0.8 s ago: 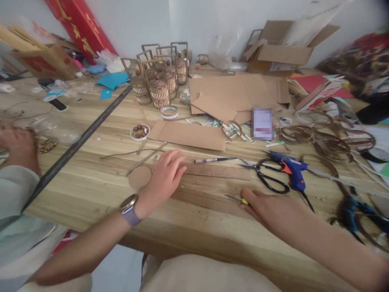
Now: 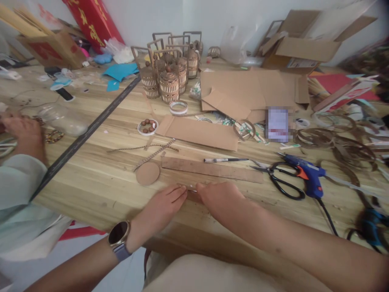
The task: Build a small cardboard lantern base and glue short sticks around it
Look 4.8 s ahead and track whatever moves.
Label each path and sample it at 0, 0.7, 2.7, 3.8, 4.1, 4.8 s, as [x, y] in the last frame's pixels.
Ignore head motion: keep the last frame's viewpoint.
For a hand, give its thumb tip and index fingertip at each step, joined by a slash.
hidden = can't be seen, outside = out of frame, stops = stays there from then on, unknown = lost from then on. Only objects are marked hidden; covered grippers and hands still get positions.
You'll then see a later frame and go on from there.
black and yellow utility knife: [196, 191] [279, 197] [299, 204] [259, 186] [259, 186] [271, 189]
narrow cardboard strip: [198, 199] [226, 205] [225, 205] [221, 206] [222, 206] [209, 203]
left hand: [176, 200]/[188, 195] [172, 208]/[186, 195] [188, 199]/[192, 189] [198, 200]/[194, 205] [198, 200]/[199, 203] [181, 203]/[201, 205]
right hand: [218, 200]/[208, 198] [276, 199]/[274, 198] [298, 205]/[294, 199] [249, 209]/[246, 216] [248, 209]/[247, 219] [278, 198]/[264, 186]

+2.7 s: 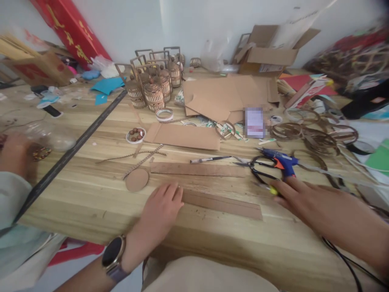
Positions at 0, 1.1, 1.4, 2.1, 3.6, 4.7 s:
black and yellow utility knife: [275, 191] [241, 180] [241, 180] [250, 181] [274, 217] hidden
narrow cardboard strip: [213, 202] [209, 203] [210, 203] [199, 201] stops
left hand: [178, 201]/[181, 191] [187, 199]/[183, 205] [187, 200]/[188, 203] [171, 205]/[190, 204] [202, 204]/[205, 201] [202, 211]/[206, 208]
right hand: [275, 193]/[272, 188] [233, 202]/[232, 209] [232, 202]/[233, 212] [256, 188]/[246, 179] [275, 210]/[265, 225] unknown

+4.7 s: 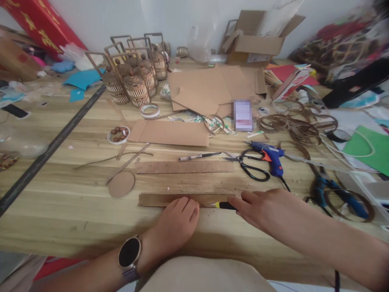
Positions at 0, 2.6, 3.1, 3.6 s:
left hand: [192, 211]/[197, 207] [187, 212]/[196, 206] [182, 212]/[192, 204] [164, 210]/[174, 204]

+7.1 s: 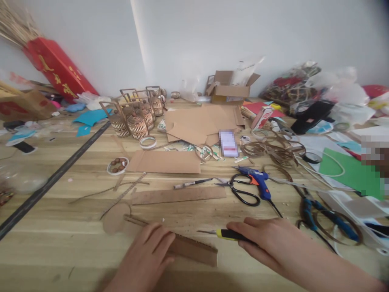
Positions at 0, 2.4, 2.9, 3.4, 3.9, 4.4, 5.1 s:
black and yellow utility knife: [235, 235] hidden [242, 220] stops
narrow cardboard strip: [175, 242] [177, 246] [165, 241] [183, 193] [199, 174] [171, 193] [172, 194]
wider cardboard strip: hidden hidden hidden [169, 188] [144, 179] [154, 168] [154, 168]
left hand: [168, 250]/[172, 247] [172, 253]/[175, 242] [179, 271]/[177, 272] [186, 251]/[187, 245] [169, 220]/[169, 236] [182, 213]/[184, 208] [189, 218]/[194, 217]

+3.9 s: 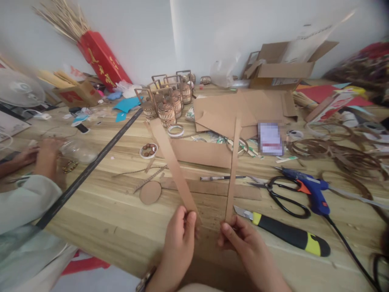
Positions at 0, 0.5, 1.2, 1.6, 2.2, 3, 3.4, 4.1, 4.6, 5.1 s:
narrow cardboard strip: [233, 170] [199, 185] [200, 186] [193, 178] [193, 179] [194, 183] [197, 186] [193, 184] [209, 186] [202, 182]
wider cardboard strip: [174, 166] [183, 157] stops
left hand: [197, 210]/[195, 225] [213, 208]/[212, 202] [221, 216]/[224, 214] [210, 198]/[210, 196] [214, 200]/[210, 199] [214, 200]/[210, 202] [217, 202]/[211, 207] [219, 204]/[209, 214] [228, 223]/[217, 220] [207, 213]/[203, 216]
right hand: [219, 223]/[223, 235] [217, 233]/[215, 246] [217, 229]/[211, 250] [225, 227]/[220, 230] [227, 229]/[218, 230] [229, 231]/[219, 233] [231, 232]/[223, 238] [229, 237]/[220, 240] [229, 233]/[225, 243] [220, 210]/[223, 215]

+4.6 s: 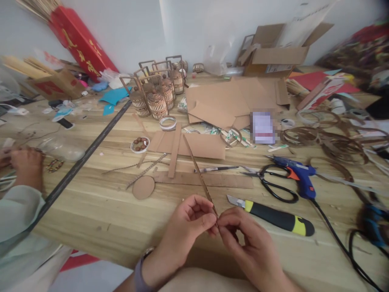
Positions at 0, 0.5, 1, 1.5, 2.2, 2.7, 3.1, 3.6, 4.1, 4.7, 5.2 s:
narrow cardboard strip: [202, 178] [195, 175] [190, 174] [181, 174] [187, 176] [189, 178] [190, 176] [195, 168] [196, 166] [208, 179] [188, 172]
left hand: [220, 214]/[210, 211] [200, 205]/[196, 208] [212, 209]/[208, 206] [204, 199]/[198, 203] [209, 205]/[201, 203] [210, 205]/[202, 204] [213, 211]/[204, 207] [214, 218]/[210, 216] [213, 216]/[210, 214] [220, 220]/[222, 227] [216, 212]/[209, 212]
right hand: [221, 223]/[218, 233] [213, 200]/[216, 205] [212, 210]/[209, 218] [216, 219]/[209, 224] [214, 223]/[209, 233] [218, 227]/[211, 234] [216, 224]/[211, 235] [218, 227]/[213, 238] [220, 228]/[213, 235] [215, 224]/[221, 235] [219, 220]/[212, 228]

